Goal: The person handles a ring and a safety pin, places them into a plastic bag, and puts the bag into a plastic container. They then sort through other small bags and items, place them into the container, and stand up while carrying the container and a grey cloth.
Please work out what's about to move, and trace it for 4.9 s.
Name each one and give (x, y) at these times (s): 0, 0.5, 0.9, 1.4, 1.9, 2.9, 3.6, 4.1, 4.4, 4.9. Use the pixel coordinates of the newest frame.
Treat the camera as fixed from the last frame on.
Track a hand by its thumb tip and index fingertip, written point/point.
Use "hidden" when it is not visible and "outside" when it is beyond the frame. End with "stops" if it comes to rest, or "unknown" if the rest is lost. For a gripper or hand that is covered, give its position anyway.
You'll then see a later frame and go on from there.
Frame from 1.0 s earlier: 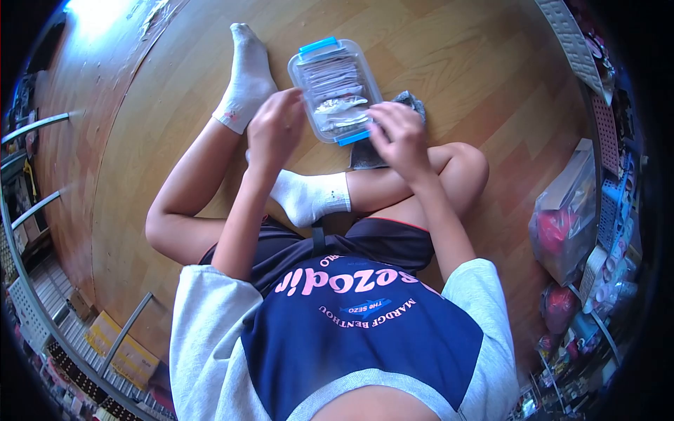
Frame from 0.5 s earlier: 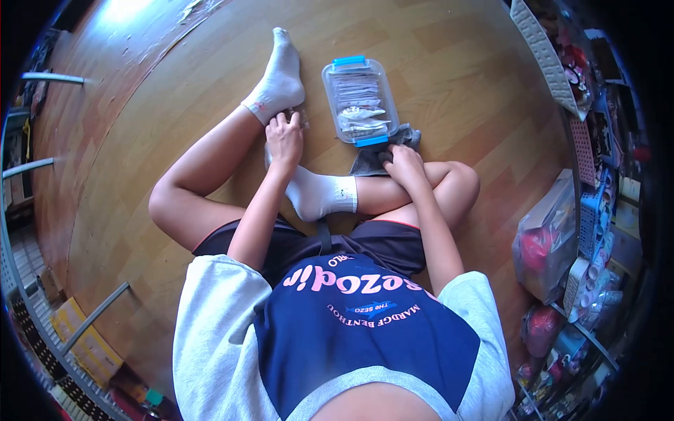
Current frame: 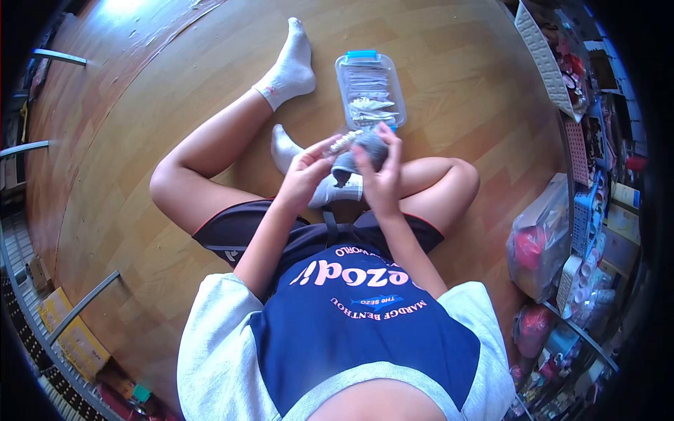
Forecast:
clear plastic container with blue latches: (371, 93) (371, 93) (371, 93) (371, 93) (371, 93) (371, 93) (369, 92) (350, 76) (291, 19) outside
grey cloth: (361, 154) (365, 153) (428, 150) (435, 134) (445, 136) (447, 138) (411, 148) (449, 124) (513, 148) (525, 100)
small clear bag of pearly items: (343, 142) (344, 165) (330, 144) (388, 105) (401, 100) (391, 106) hidden hidden hidden hidden
left hand: (334, 158)/(342, 137) (347, 174)/(360, 162) (327, 158)/(329, 146) (395, 100)/(387, 106) (409, 100)/(396, 104) (395, 106)/(393, 102) (360, 117)/(360, 108) (330, 106)/(337, 103) (295, 51)/(300, 48) (340, 8)/(341, 7)
right hand: (359, 150)/(378, 133) (360, 147)/(377, 115) (447, 137)/(454, 129) (425, 134)/(428, 127) (423, 129)/(426, 124) (422, 129)/(425, 125) (402, 144)/(411, 135) (487, 117)/(478, 121) (554, 150)/(547, 146) (576, 117)/(577, 103)

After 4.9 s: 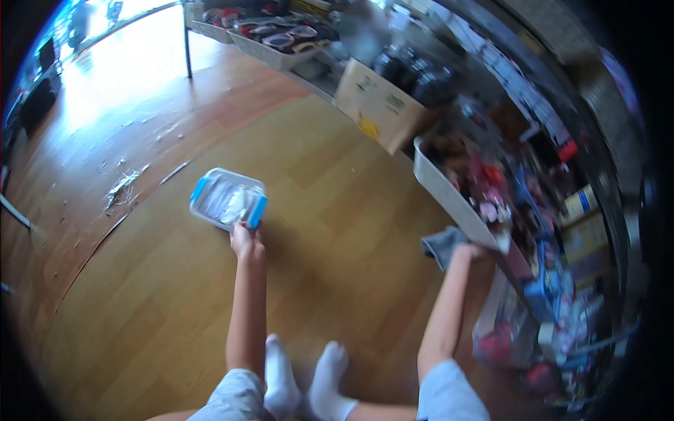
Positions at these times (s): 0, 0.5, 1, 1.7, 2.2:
clear plastic container with blue latches: (229, 200) (215, 109) (144, 3) hidden hidden
grey cloth: (444, 246) (452, 237) (513, 271) hidden hidden
left hand: (236, 219)/(236, 215) (213, 118)/(222, 114) (138, 10)/(155, 9) unknown
right hand: (503, 231)/(500, 212) (548, 186)/(538, 176) (540, 183)/(522, 187) unknown

